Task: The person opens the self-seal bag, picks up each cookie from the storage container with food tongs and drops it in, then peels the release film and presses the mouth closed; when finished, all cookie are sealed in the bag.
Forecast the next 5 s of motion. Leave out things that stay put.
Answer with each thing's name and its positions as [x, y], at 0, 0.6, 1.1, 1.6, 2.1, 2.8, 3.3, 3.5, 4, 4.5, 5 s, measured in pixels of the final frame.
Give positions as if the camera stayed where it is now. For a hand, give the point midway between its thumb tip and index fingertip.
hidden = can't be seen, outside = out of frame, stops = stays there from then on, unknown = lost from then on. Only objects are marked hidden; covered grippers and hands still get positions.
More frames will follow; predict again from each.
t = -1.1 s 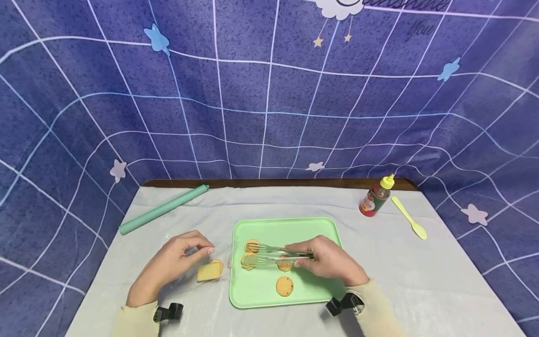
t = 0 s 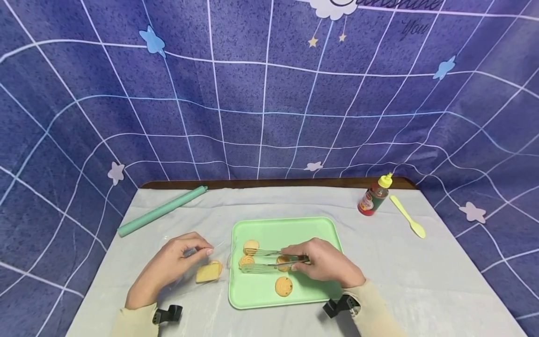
metal food tongs: [278, 260] [280, 257] [278, 261] [278, 254] [263, 260] [241, 256] [233, 258] [245, 258] [309, 251] [321, 246] [317, 248]
swirled butter cookie: [246, 264] [247, 261] [247, 263] [246, 254] [230, 261] [211, 261] [202, 265] stops
right hand: [281, 260] [281, 258] [279, 261] [279, 257] [264, 263] [246, 258] [237, 258] [251, 256] [310, 253] [325, 249] [321, 250]

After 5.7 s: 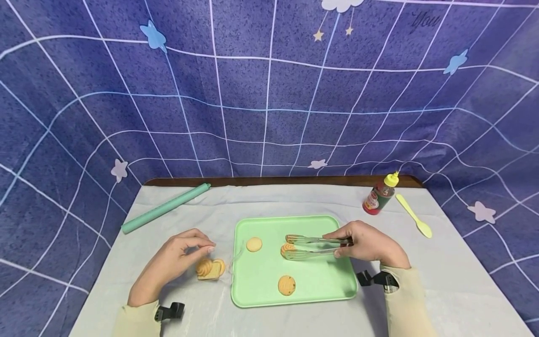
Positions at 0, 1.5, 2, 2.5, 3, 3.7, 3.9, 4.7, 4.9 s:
metal food tongs: [320, 247] [316, 246] [316, 244] [313, 246] [311, 248] [285, 248] [270, 252] [257, 257] [257, 254]
swirled butter cookie: [288, 250] [282, 250] [279, 251] [280, 251] [279, 252] [249, 252] [235, 254] [223, 257] [224, 254]
right hand: [323, 248] [319, 247] [319, 246] [316, 248] [314, 248] [288, 251] [274, 254] [260, 258] [259, 256]

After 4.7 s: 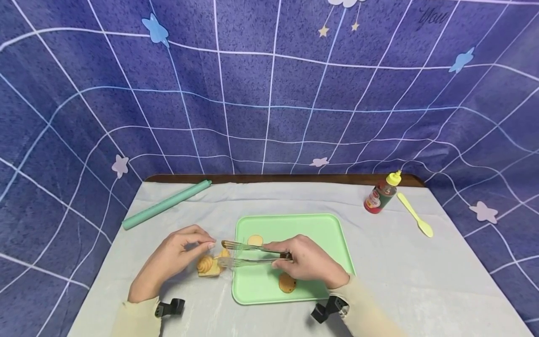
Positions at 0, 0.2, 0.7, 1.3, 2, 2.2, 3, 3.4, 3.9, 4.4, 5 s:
metal food tongs: [259, 255] [258, 252] [253, 250] [287, 236] [294, 237] [301, 234] [295, 236] [291, 237] [291, 239] [293, 239] [265, 246]
plain pale round cookie: [255, 242] [255, 242] [255, 242] [255, 242] [263, 235] [265, 233] [264, 233] [262, 234] [262, 238] [263, 240] [229, 246]
right hand: [261, 256] [260, 254] [254, 251] [286, 239] [295, 238] [301, 235] [296, 236] [293, 238] [294, 239] [295, 241] [267, 248]

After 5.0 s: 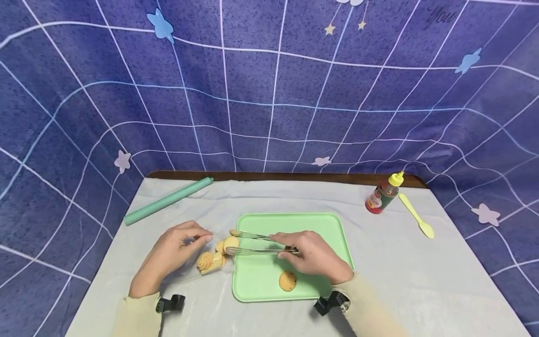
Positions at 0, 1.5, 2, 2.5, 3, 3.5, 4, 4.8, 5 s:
metal food tongs: [266, 244] [246, 251] [252, 246] [295, 257] [320, 263] [327, 254] [318, 253] stops
plain pale round cookie: [231, 243] [216, 244] stops
chocolate chip cookie: [288, 281] [288, 281] [288, 281] [288, 281] [288, 278] [285, 271] [282, 265] [280, 254] [280, 254]
right hand: [268, 246] [247, 253] [255, 249] [295, 255] [325, 262] [331, 255] [321, 253] stops

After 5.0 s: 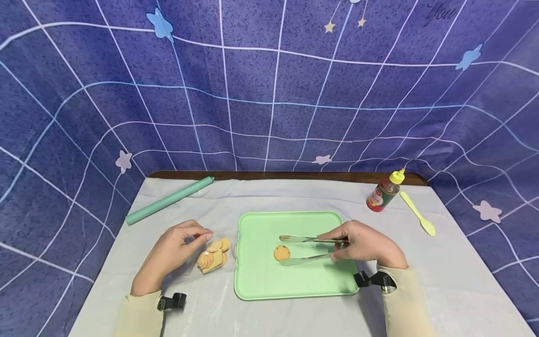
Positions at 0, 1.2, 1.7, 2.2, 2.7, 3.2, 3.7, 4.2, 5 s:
metal food tongs: [318, 249] [309, 250] [308, 252] [308, 251] [307, 253] [298, 241] [286, 250] [281, 257] [282, 257]
chocolate chip cookie: [281, 253] [276, 254] [276, 255] [275, 257] [275, 257] [263, 243] [248, 259] stops
right hand: [319, 250] [312, 249] [311, 251] [311, 251] [310, 253] [300, 245] [289, 251] [284, 256] [285, 257]

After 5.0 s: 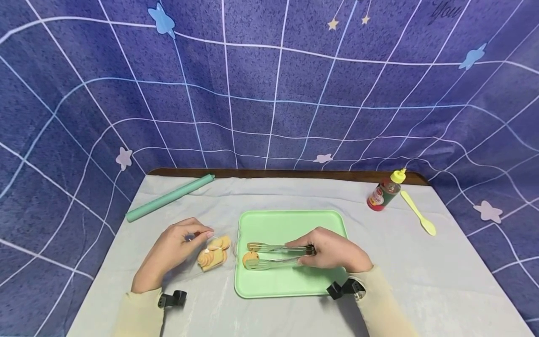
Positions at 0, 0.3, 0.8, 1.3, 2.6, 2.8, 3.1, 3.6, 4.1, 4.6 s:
metal food tongs: [283, 256] [285, 251] [286, 253] [287, 253] [288, 255] [287, 256] [289, 256] [300, 236] [368, 242] [378, 261]
chocolate chip cookie: [250, 259] [251, 259] [253, 256] [254, 255] [207, 288] stops
right hand: [286, 256] [288, 252] [290, 254] [291, 254] [292, 256] [292, 258] [292, 255] [300, 238] [360, 239] [370, 259]

